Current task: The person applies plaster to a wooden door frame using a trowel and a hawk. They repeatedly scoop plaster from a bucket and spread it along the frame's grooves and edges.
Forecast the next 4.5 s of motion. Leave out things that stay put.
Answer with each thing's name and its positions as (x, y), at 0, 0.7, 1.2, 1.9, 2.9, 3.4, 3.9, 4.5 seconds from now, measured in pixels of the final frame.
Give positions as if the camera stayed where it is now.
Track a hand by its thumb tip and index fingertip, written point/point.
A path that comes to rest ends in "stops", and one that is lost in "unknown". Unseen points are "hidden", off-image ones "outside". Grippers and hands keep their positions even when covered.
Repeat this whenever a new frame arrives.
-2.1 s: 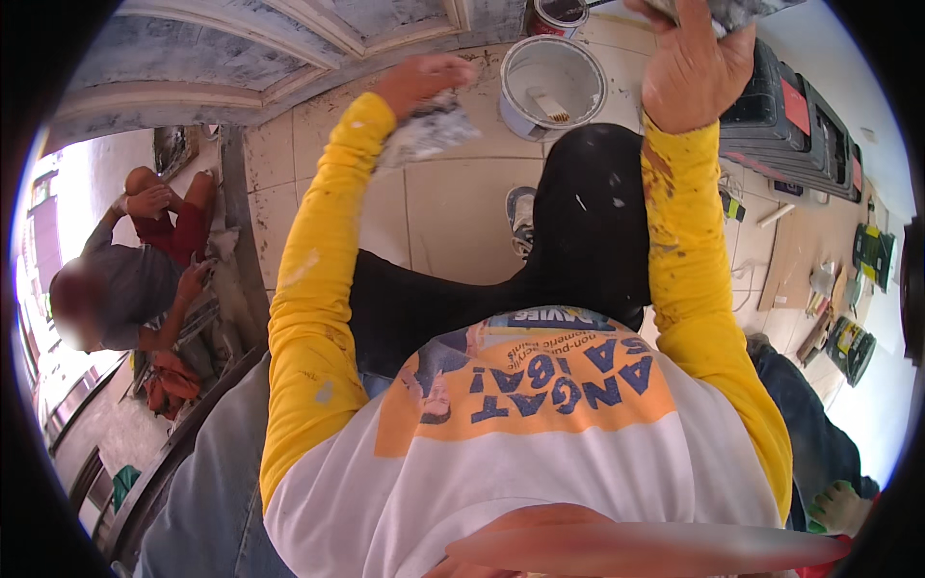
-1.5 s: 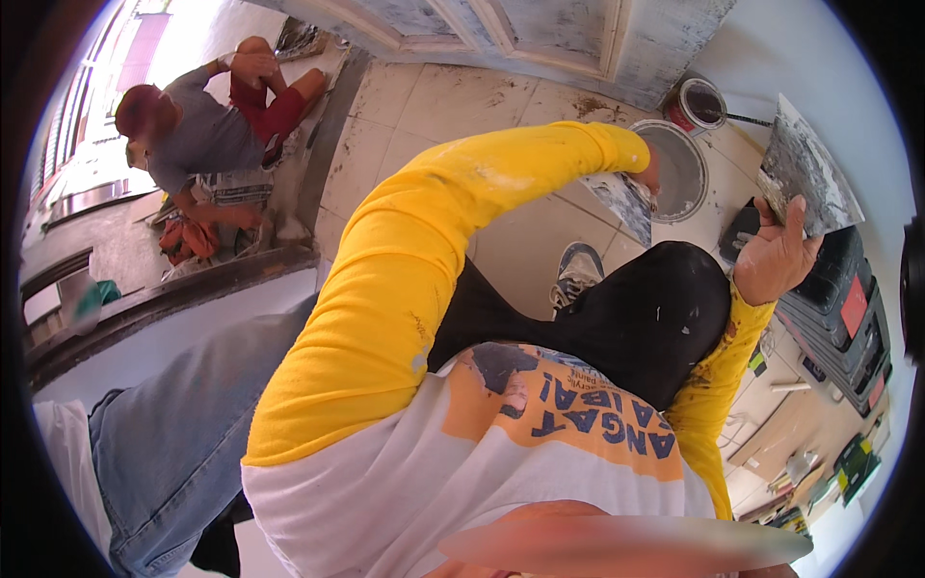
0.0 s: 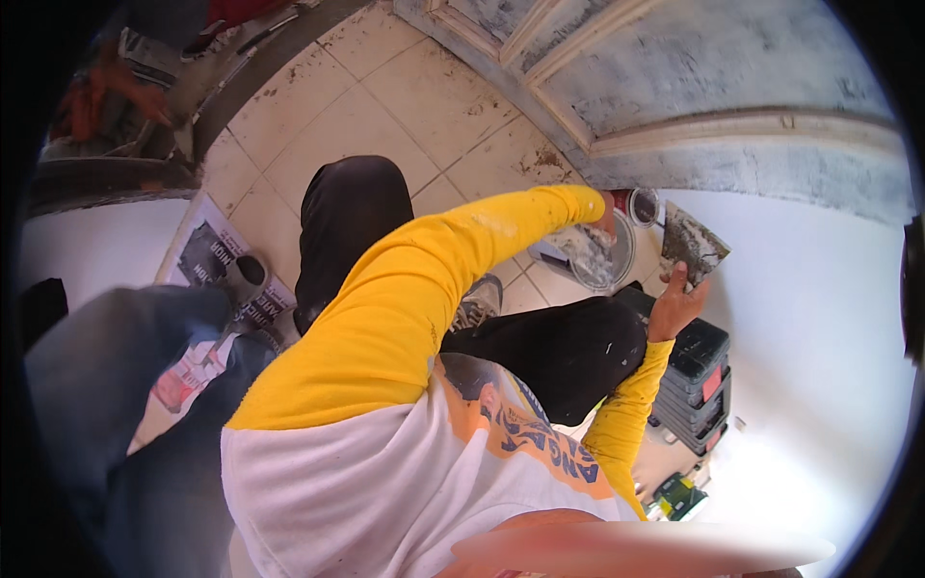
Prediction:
wide metal putty blade with white plaster: (581, 251) (592, 277) (543, 255) (474, 207) (505, 222) (512, 206) (526, 226) (524, 177)
dark stained metal putty scraper: (692, 246) (672, 227) (672, 215) (714, 269) (698, 261) (579, 240) (571, 231) (644, 223)
flat plaster mixing stick: hidden hidden hidden (544, 199) (554, 195) (586, 192) (595, 206) (583, 203)
left hand: (612, 246)/(594, 221) (629, 251)/(607, 239) (600, 257)/(585, 234) (540, 200)/(522, 178) (557, 197)/(547, 183) (588, 174)/(576, 154) (607, 205)/(590, 184) (535, 139)/(543, 161)
right hand: (683, 264)/(700, 256) (669, 245)/(682, 244) (672, 234)/(683, 234) (706, 281)/(709, 275) (696, 279)/(700, 269) (596, 244)/(589, 233) (589, 230)/(578, 224) (654, 242)/(656, 216)

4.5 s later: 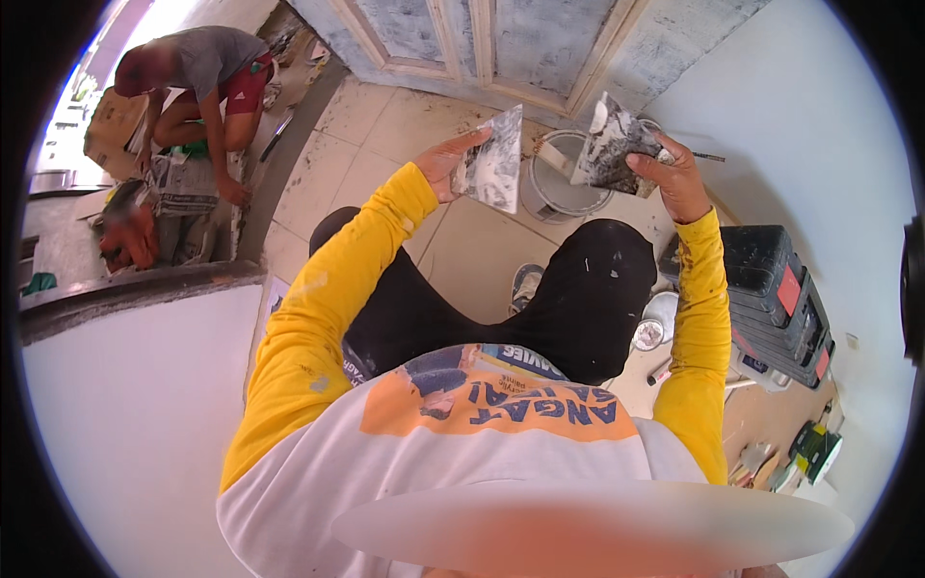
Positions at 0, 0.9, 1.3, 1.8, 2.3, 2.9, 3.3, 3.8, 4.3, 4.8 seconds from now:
wide metal putty blade with white plaster: (493, 162) (299, 141) (287, 163) (296, 157) (310, 148) (381, 116) (387, 110) (327, 164) (231, 236) (241, 224)
dark stained metal putty scraper: (617, 147) (417, 113) (407, 99) (396, 110) (408, 104) (496, 164) (510, 147) (439, 82) outside outside
left hand: (482, 127)/(505, 141) (271, 144)/(280, 124) (261, 162)/(269, 144) (270, 154)/(278, 137) (289, 140)/(304, 127) (354, 104)/(373, 94) (357, 107)/(371, 95) (290, 167)/(308, 147) (198, 243)/(210, 211) (209, 225)/(223, 195)
right hand: (632, 160)/(629, 136) (430, 105)/(422, 97) (410, 83)/(412, 76) (400, 98)/(404, 93) (394, 92)/(400, 90) (507, 132)/(498, 129) (508, 122)/(508, 118) (458, 89)/(456, 90) outside outside

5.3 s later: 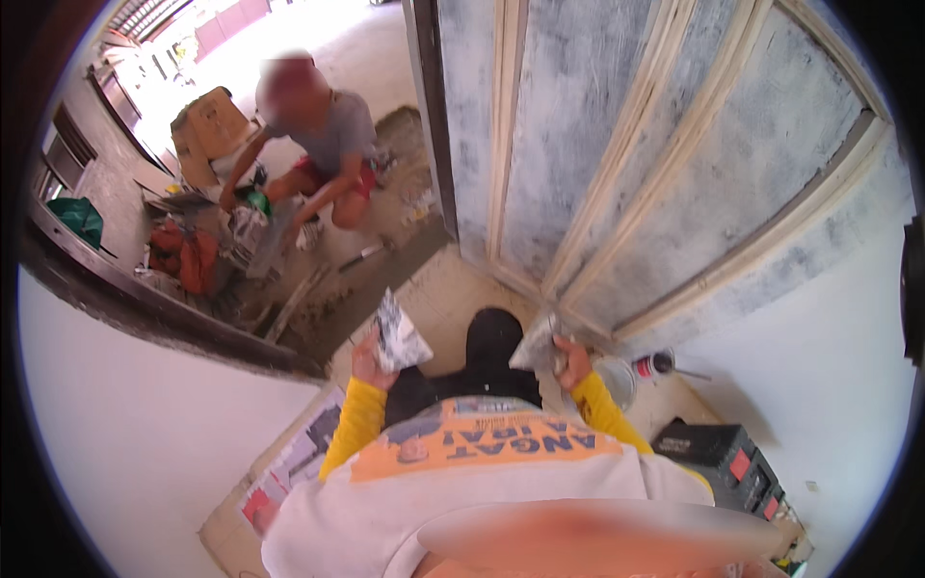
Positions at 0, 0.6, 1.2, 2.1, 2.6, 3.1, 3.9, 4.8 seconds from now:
wide metal putty blade with white plaster: (399, 337) (399, 361) (477, 339) (482, 267) (486, 261) (479, 269) (480, 273) (466, 289)
dark stained metal putty scraper: (538, 345) (513, 361) (492, 299) (574, 311) (549, 310) (716, 103) (742, 79) (723, 67)
left hand: (375, 324)/(392, 312) (375, 349)/(396, 339) (451, 317)/(471, 306) (458, 249)/(471, 234) (465, 245)/(478, 250) (454, 245)/(475, 249) (454, 251)/(469, 261) (442, 267)/(459, 272)
right hand: (556, 334)/(551, 327) (531, 360)/(521, 353) (500, 320)/(493, 310) (588, 310)/(594, 283) (560, 304)/(562, 281) (743, 81)/(749, 78) (743, 28)/(756, 38) (742, 23)/(756, 33)

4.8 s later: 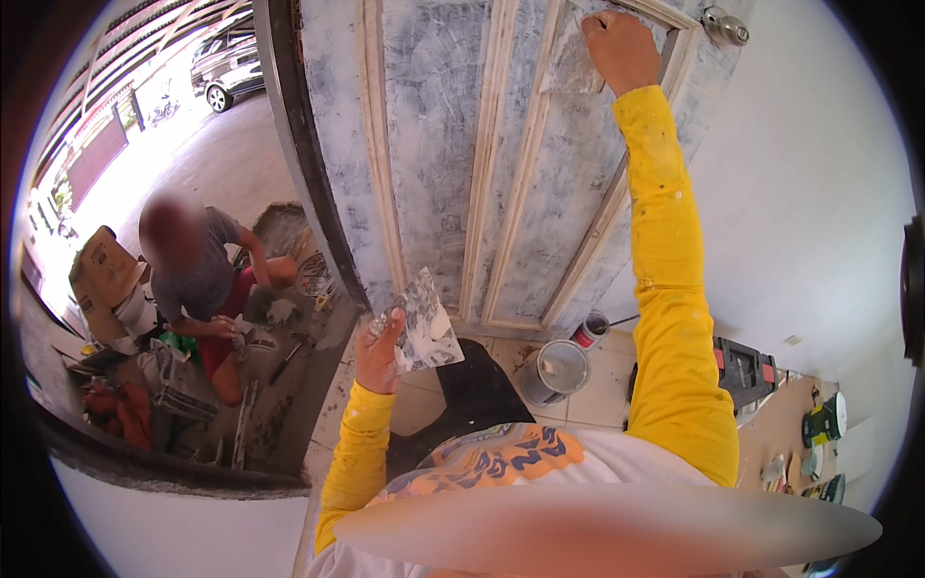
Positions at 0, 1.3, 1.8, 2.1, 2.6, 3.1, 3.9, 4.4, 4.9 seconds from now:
wide metal putty blade with white plaster: (425, 327) (415, 275) (419, 250) (405, 259) (412, 268) (424, 278) (423, 288) (420, 289) (428, 292)
dark stained metal putty scraper: (572, 61) (556, 183) (507, 266) (511, 193) (551, 4) outside (636, 34) (648, 23) (618, 15)
left hand: (396, 315)/(410, 315) (395, 304)/(383, 255) (383, 239)/(404, 237) (374, 279)/(375, 242) (372, 255)/(388, 245) (388, 266)/(406, 263) (387, 274)/(402, 277) (387, 276)/(402, 284) (400, 277)/(411, 292)
right hand: (583, 21)/(593, 24) (542, 150)/(545, 134) (497, 239)/(497, 233) (516, 166)/(520, 156) (593, 5)/(585, 6) outside (640, 10)/(631, 6) outside outside

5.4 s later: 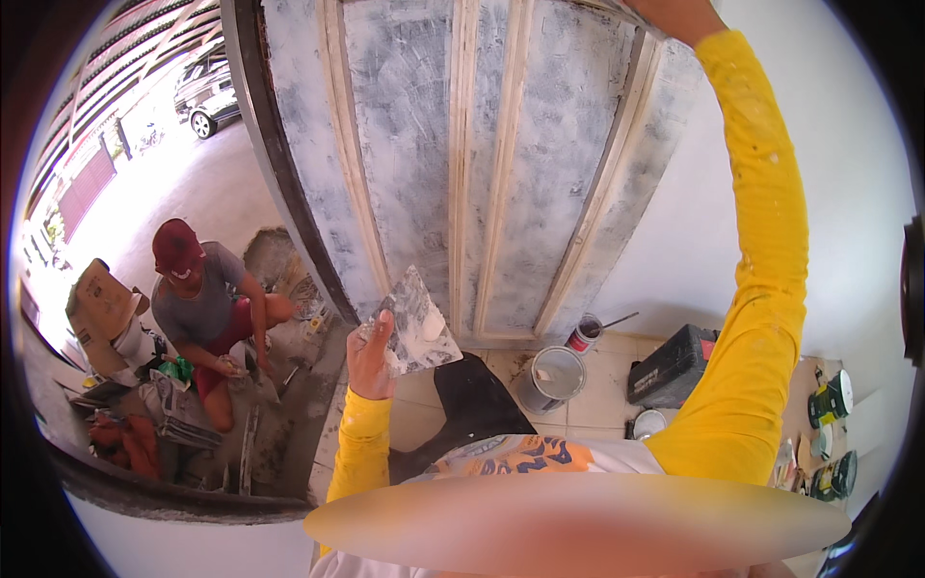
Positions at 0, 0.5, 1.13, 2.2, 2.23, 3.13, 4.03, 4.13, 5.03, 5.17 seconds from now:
wide metal putty blade with white plaster: (416, 327) (420, 328) (422, 326) (430, 342) (431, 342) (427, 332) (437, 337) (436, 338) (391, 253) (394, 254)
dark stained metal putty scraper: hidden hidden hidden (495, 17) (493, 22) (542, 39) (590, 21) (584, 16) (512, 273) (502, 278)
left hand: (384, 315)/(400, 316) (390, 318)/(403, 314) (392, 316)/(407, 320) (399, 332)/(410, 322) (399, 331)/(410, 321) (396, 317)/(411, 315) (405, 325)/(419, 317) (405, 325)/(418, 319) (360, 254)/(369, 243) (366, 250)/(374, 237)
right hand: outside outside outside (525, 1)/(515, 4) (531, 0)/(522, 4) (585, 13)/(585, 26) outside outside (520, 256)/(515, 229) (508, 262)/(503, 238)

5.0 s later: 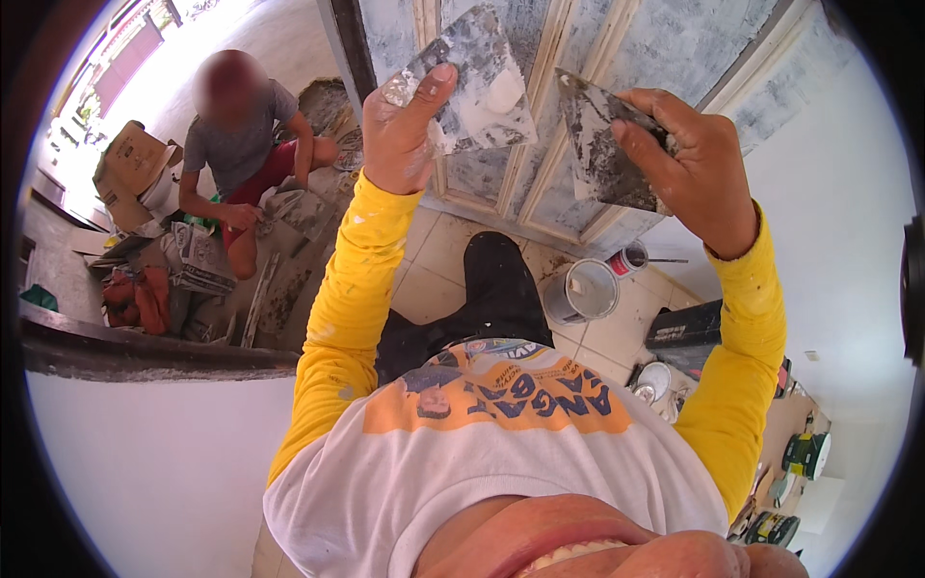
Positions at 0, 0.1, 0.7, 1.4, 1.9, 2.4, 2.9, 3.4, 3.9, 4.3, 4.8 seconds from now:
wide metal putty blade with white plaster: (474, 90) (481, 88) (475, 94) (493, 128) (507, 143) (506, 157) (498, 171) (480, 181) (462, 141) (541, 124) (570, 147)
dark stained metal putty scraper: (608, 147) (596, 148) (676, 68) outside outside outside outside hidden (678, 83) (738, 121) (660, 197)
left hand: (438, 81)/(451, 75) (450, 74)/(460, 66) (428, 128)/(457, 75) (455, 113)/(471, 103) (471, 129)/(482, 120) (476, 143)/(485, 135) (467, 161)/(479, 145) (459, 192)/(468, 168) (431, 122)/(450, 104) (521, 97)/(527, 75) (556, 110)/(570, 107)
right hand: (624, 132)/(624, 104) (609, 133)/(609, 108) (708, 53)/(715, 43) outside outside outside outside unknown

